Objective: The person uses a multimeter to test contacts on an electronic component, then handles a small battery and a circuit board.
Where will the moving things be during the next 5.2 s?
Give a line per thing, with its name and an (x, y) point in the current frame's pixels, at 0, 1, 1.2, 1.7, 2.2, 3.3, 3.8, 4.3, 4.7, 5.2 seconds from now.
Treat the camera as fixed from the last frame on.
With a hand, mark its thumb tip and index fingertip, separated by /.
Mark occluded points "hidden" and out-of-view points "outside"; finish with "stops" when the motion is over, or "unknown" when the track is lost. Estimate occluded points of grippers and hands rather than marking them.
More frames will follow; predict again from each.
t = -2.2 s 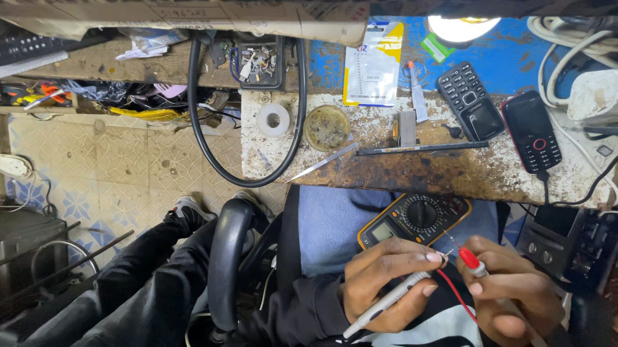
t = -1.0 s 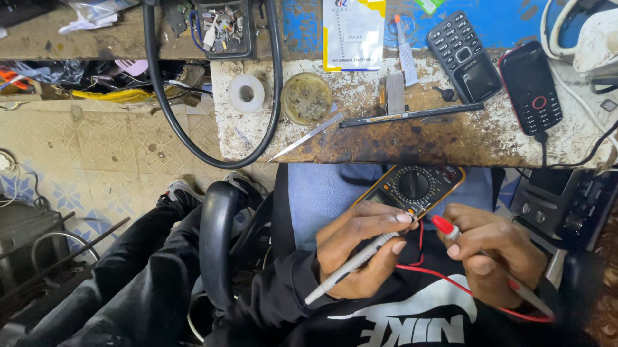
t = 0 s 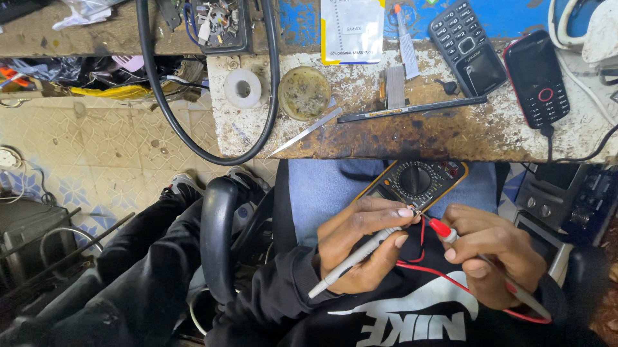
orange and black multimeter: (409, 187) (413, 198) (416, 200) (396, 214) (354, 237) (348, 227) (360, 222) (362, 217) stops
grey test probe with red tip: (489, 268) (567, 267) (515, 241) (530, 222) (486, 225) (576, 303) (469, 198) (445, 231) (422, 229) (428, 219)
grey test probe with black tip: (354, 260) (364, 216) (360, 215) (334, 219) (293, 220) (294, 221) (311, 215) (312, 208) stops
left hand: (401, 233)/(405, 217) (396, 213)/(372, 202) (393, 215)/(370, 206) (365, 218)/(347, 212) (325, 225)/(305, 217) (319, 222)/(299, 217) (337, 214)/(318, 209) (340, 198)/(324, 196) (337, 197)/(321, 197) (337, 200)/(320, 201)
right hand: (474, 270)/(451, 257) (535, 263)/(523, 234) (483, 229)/(480, 208) (506, 199)/(494, 185) (454, 223)/(455, 191) (543, 338)/(545, 320) (462, 201)/(462, 185) (424, 228)/(422, 218) (413, 225)/(410, 218) (403, 229)/(399, 210)

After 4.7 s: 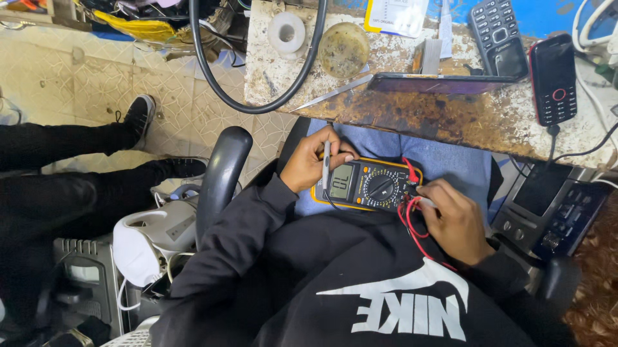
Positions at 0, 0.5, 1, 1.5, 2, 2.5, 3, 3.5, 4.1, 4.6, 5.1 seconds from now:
grey test probe with red tip: (429, 203) (437, 193) (432, 188) (451, 192) (466, 258) (444, 282) (436, 275) (436, 272) (552, 143) (546, 68) (553, 76)
grey test probe with black tip: (326, 164) (325, 166) (325, 165) (305, 166) (323, 248) (343, 273) (343, 276) (342, 272) (370, 141) (380, 95) (384, 95)
left hand: (355, 157)/(339, 154) (355, 160)/(338, 158) (353, 161)/(336, 159) (324, 157)/(330, 121) (329, 259)/(357, 232) (355, 275)/(385, 269) (357, 278)/(385, 271) (355, 275)/(383, 267) (407, 131)/(411, 99) (433, 78)/(436, 63) (435, 80)/(438, 76)
right hand: (420, 199)/(418, 191) (412, 199)/(409, 182) (416, 186)/(411, 173) (422, 193)/(430, 173) (464, 272)/(445, 233) (429, 282)/(430, 268) (417, 270)/(414, 263) (417, 267)/(413, 260) (519, 123)/(541, 100) (483, 64)/(477, 63) (482, 72)/(474, 72)

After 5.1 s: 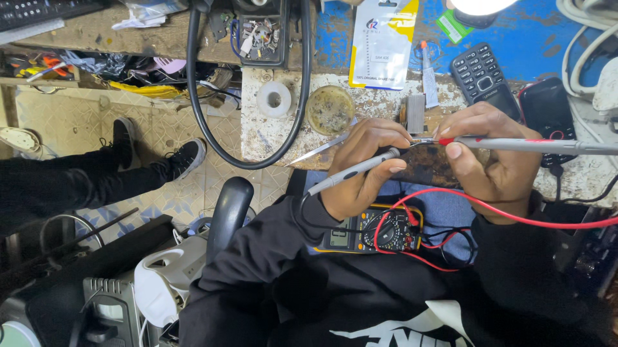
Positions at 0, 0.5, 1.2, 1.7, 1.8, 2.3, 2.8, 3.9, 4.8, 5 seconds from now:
grey test probe with red tip: (521, 146) (522, 148) (523, 149) (522, 148) (522, 148) (520, 149) (521, 146) (550, 170) hidden hidden
grey test probe with black tip: (353, 172) (355, 169) (358, 169) (358, 168) (358, 168) (357, 168) (351, 169) (340, 182) (373, 264) (373, 264)
white and yellow spare-part packet: (382, 44) (382, 44) (382, 44) (382, 44) (382, 44) (382, 44) (382, 44) (382, 44) (382, 44) (395, 46)
left hand: (398, 161)/(406, 148) (399, 158)/(408, 146) (401, 158)/(407, 146) (401, 158)/(407, 145) (401, 157)/(407, 145) (400, 157)/(407, 145) (392, 157)/(401, 145) (383, 175)/(397, 146) (366, 75)/(374, 55) (394, 61)/(382, 26)
right hand: (451, 141)/(445, 138) (447, 142)/(443, 140) (447, 143)/(442, 139) (446, 143)/(442, 140) (447, 143)/(443, 140) (446, 143)/(442, 140) (447, 142)/(442, 139) (473, 141)/(467, 129) (452, 242)/(426, 219) (429, 235)/(424, 218)

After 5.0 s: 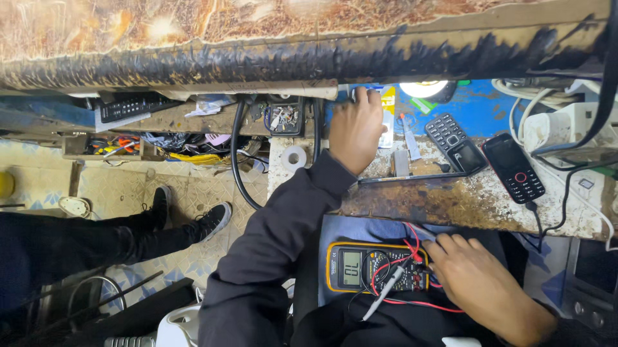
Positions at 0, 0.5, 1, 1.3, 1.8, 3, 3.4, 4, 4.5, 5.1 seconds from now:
white and yellow spare-part packet: (385, 117) (380, 116) (434, 270) (457, 258) (460, 239) (437, 247) (438, 246) (440, 244) (439, 242) (437, 228)
left hand: (384, 126)/(371, 104) (359, 102)/(365, 98) (420, 261)/(413, 242) (433, 252)/(417, 262) (457, 277)/(466, 270) (470, 279)/(459, 282) (463, 274)/(453, 275) (459, 273)/(454, 276) (460, 270)/(452, 274) (455, 273)/(444, 282)
right hand: (434, 266)/(428, 252) (433, 272)/(435, 260) (456, 253)/(460, 219) (470, 245)/(467, 239) (450, 272)/(454, 268) (458, 290)/(459, 257) (457, 291)/(459, 256) (456, 287)/(461, 256) (460, 285)/(459, 256) (460, 266)/(466, 259)

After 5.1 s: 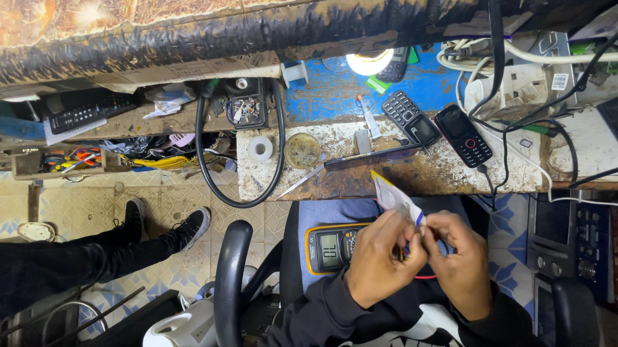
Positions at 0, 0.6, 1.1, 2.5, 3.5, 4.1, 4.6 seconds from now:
white and yellow spare-part packet: (397, 200) (404, 199) (417, 195) (418, 188) (396, 210) (397, 196) (423, 203)
left hand: (415, 236)/(406, 246) (409, 235)/(401, 246) (411, 222)/(411, 230) (417, 224)/(406, 235) (411, 233)/(396, 238) (423, 237)/(408, 220) (386, 220)/(374, 209)
right hand: (423, 233)/(427, 226) (427, 229)/(417, 227) (429, 227)/(417, 214) (427, 221)/(421, 216) (432, 227)/(436, 233) (411, 232)/(404, 217) (430, 238)/(421, 202)

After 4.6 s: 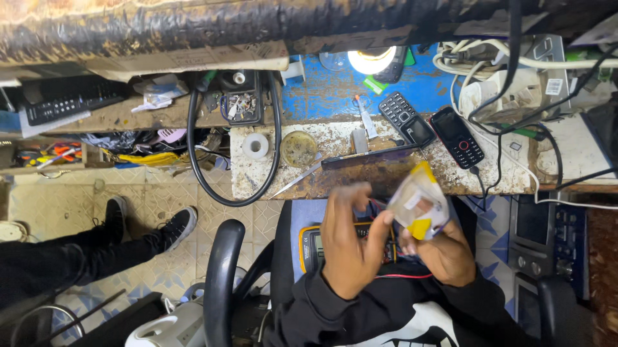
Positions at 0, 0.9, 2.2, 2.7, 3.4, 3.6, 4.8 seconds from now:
white and yellow spare-part packet: (419, 200) (394, 217) (345, 176) (330, 167) (329, 173) (325, 174) (304, 177)
left hand: (388, 216)/(375, 205) (357, 183)/(358, 209) (324, 175)/(357, 178) (323, 177)/(349, 171) (301, 180)/(326, 164) (305, 174)/(328, 156) (259, 182)/(293, 132)
right hand: (426, 235)/(417, 200) (415, 240)/(397, 214) (368, 201)/(362, 213) (360, 196)/(357, 203) (354, 203)/(360, 224) (351, 203)/(351, 225) (339, 205)/(336, 202)

